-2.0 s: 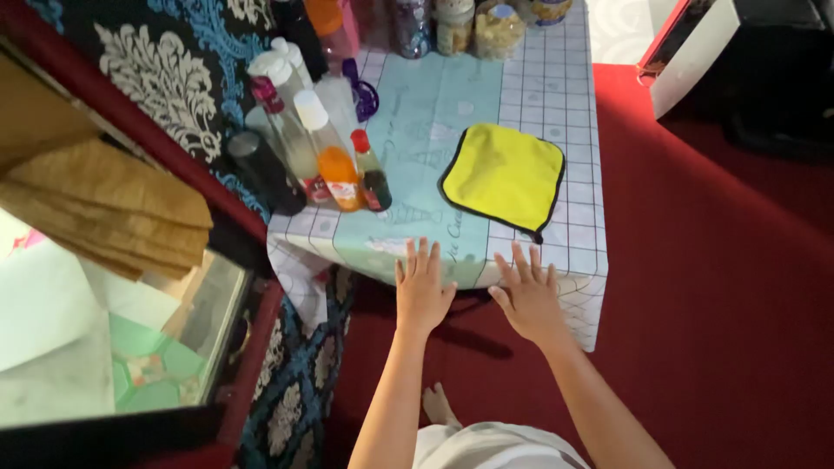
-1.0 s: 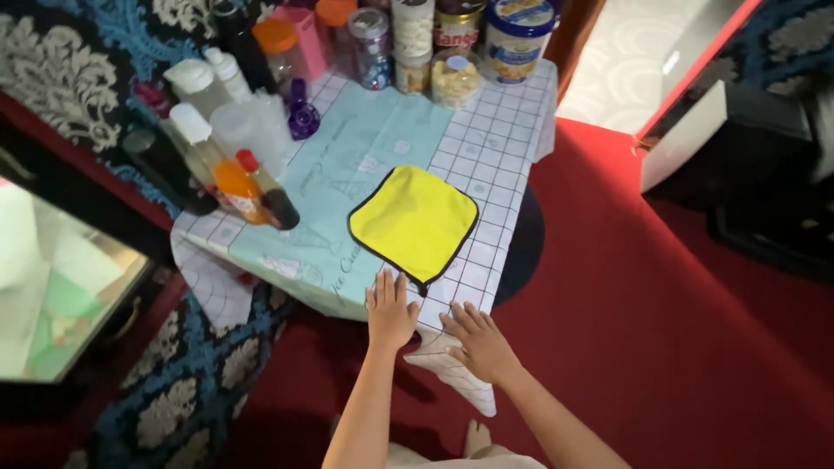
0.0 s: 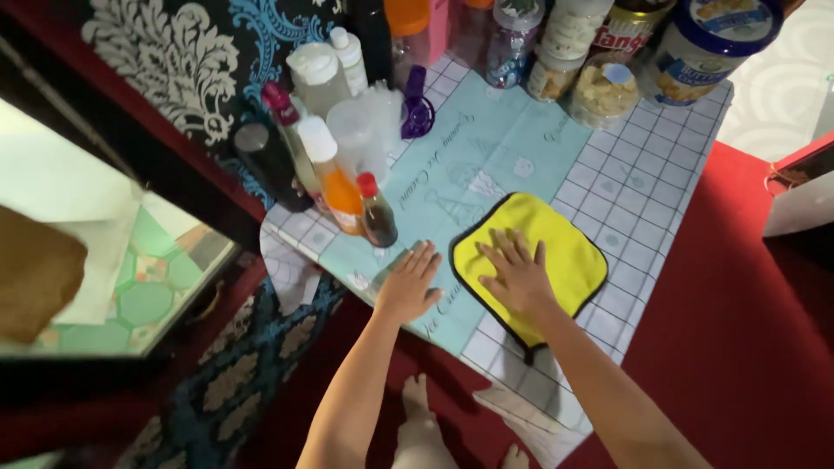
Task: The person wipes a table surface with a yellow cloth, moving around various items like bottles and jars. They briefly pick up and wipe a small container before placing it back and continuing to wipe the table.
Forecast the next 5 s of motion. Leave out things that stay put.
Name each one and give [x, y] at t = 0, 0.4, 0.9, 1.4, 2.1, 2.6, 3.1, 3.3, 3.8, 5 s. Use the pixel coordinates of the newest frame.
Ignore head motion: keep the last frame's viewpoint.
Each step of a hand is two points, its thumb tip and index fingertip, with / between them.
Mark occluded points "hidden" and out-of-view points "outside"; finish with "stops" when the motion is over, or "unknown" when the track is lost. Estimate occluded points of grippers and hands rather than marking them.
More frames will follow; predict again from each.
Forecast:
yellow cloth with black trim: [529, 266] [574, 274] [506, 311] [515, 248] [505, 300] [519, 258] [548, 312] [531, 291] [514, 251] [513, 277]
left hand: [442, 294]/[440, 256] [441, 290]/[437, 250] [432, 288]/[431, 246] [435, 286]/[432, 246] [435, 284]/[434, 242] [432, 278]/[428, 246] [433, 282]/[420, 257] stops
right hand: [478, 279]/[479, 244] [520, 264]/[533, 238] [448, 313]/[457, 279] [458, 244]/[471, 216] [444, 305]/[453, 269] [463, 273]/[465, 238] [502, 350]/[486, 308] [484, 323]/[469, 288] [471, 284]/[459, 250] [470, 313]/[455, 279]

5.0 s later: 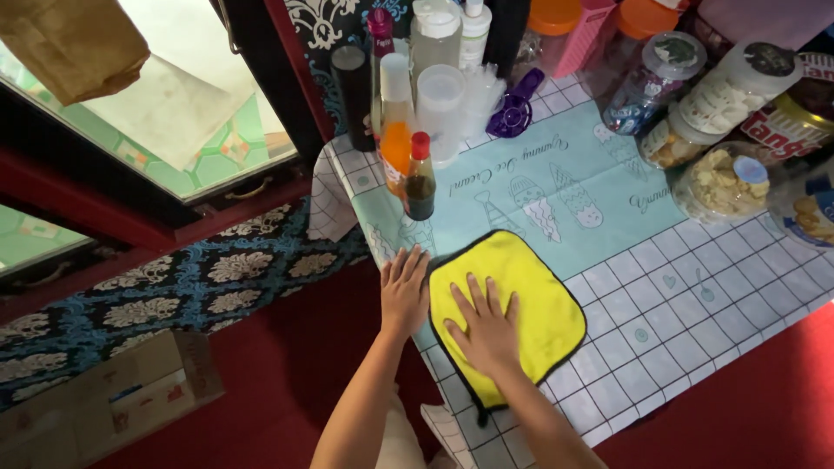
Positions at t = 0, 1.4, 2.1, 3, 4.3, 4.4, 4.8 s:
yellow cloth with black trim: [506, 315] [527, 382] [467, 291] [489, 336] [528, 417] [536, 401] [604, 387]
left hand: [427, 279]/[429, 255] [428, 279]/[429, 256] [414, 280]/[415, 253] [453, 264]/[469, 251] [465, 271]/[481, 260] [485, 287]/[503, 270] [505, 305]/[526, 283]
right hand: [446, 322]/[452, 286] [463, 383]/[474, 344] [411, 289]/[420, 255] [425, 294]/[460, 278] [483, 366]/[519, 352] [495, 352]/[528, 336] [591, 341]/[630, 342]

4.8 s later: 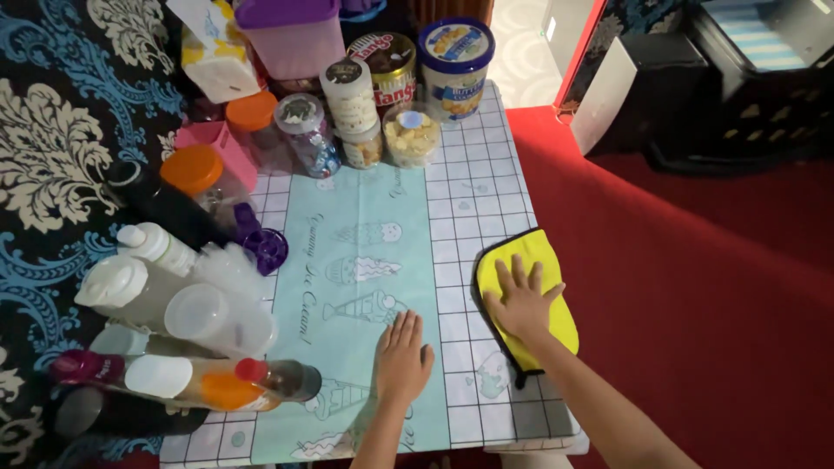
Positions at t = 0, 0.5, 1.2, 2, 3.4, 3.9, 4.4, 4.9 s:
yellow cloth with black trim: [526, 300] [504, 367] [520, 339] [485, 357] [367, 320] [355, 291] [389, 255] [493, 284]
left hand: [431, 344]/[419, 315] [427, 341]/[418, 315] [421, 353]/[416, 327] [421, 373]/[408, 343] [377, 378]/[353, 356] stops
right hand: [489, 291]/[498, 261] [451, 417]/[442, 368] [469, 359]/[469, 315] [443, 367]/[443, 321] [344, 346]/[321, 331] [326, 316]/[310, 293] [363, 270]/[350, 247] [459, 288]/[455, 258]

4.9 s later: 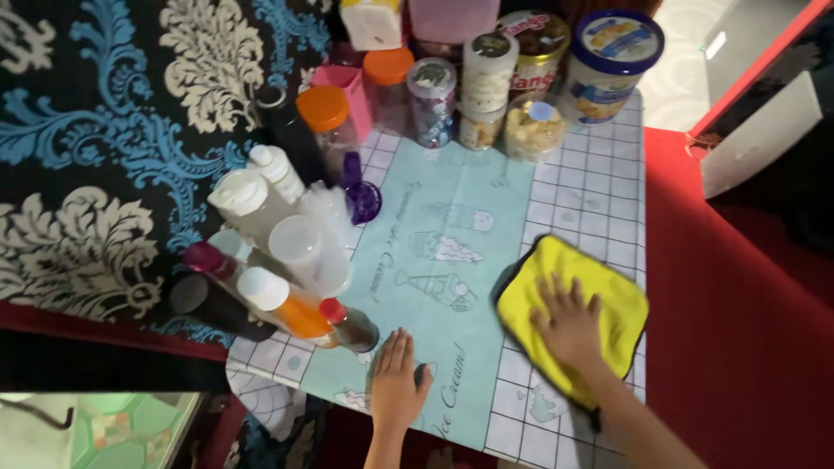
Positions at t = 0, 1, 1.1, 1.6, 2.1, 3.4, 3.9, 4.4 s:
yellow cloth with black trim: [572, 317] [604, 286] [601, 298] [566, 292] [593, 282] [561, 418] [573, 363] [586, 297]
left hand: [427, 365]/[410, 335] [488, 300]/[477, 270] [489, 301]/[478, 271] [490, 299]/[482, 271] [490, 302]/[481, 272] [484, 363]/[480, 330] stops
right hand: [534, 309]/[538, 276] [578, 278]/[583, 249] [574, 291]/[579, 261] [529, 298]/[522, 265] [561, 276]/[566, 248] [520, 409]/[525, 368] [537, 354]/[542, 318] [552, 294]/[550, 263]

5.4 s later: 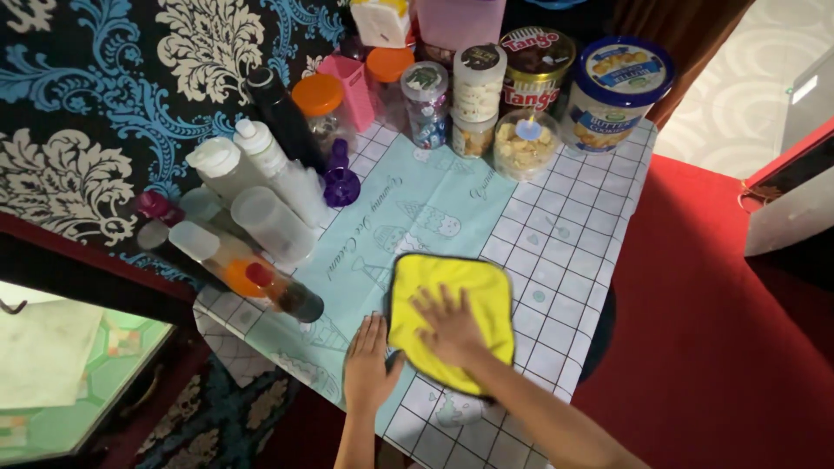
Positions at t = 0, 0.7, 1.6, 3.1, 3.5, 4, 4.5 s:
yellow cloth with black trim: [451, 319] [509, 268] [459, 317] [503, 369] [481, 309] [563, 276] [525, 354]
right hand: [416, 331]/[411, 297] [473, 271]/[476, 239] [420, 329]/[418, 295] [463, 390]/[455, 350] [442, 319]/[439, 283] [520, 267]/[529, 239] [480, 361]/[481, 320]

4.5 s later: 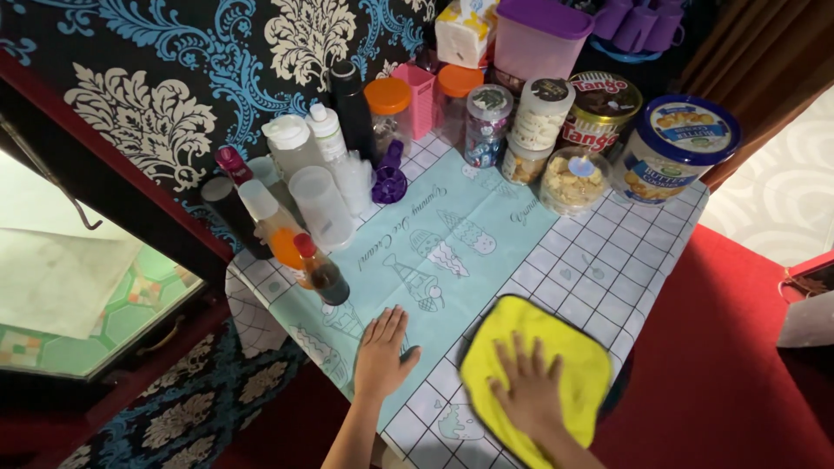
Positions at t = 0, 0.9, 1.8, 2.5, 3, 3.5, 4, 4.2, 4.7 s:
yellow cloth with black trim: [536, 380] [570, 309] [461, 344] [467, 270] [558, 340] [454, 368] [495, 326] [536, 348] [507, 408]
left hand: [420, 348]/[405, 312] [417, 347]/[404, 313] [399, 339]/[394, 316] [387, 341]/[384, 310] [391, 343]/[387, 311] [395, 350]/[395, 313] stops
right hand: [490, 377]/[497, 338] [526, 291]/[541, 265] [417, 343]/[420, 312] [434, 257]/[445, 237] [532, 314]/[557, 296] [411, 357]/[425, 326] [460, 301]/[479, 278] [501, 316]/[524, 295] [471, 383]/[493, 353]

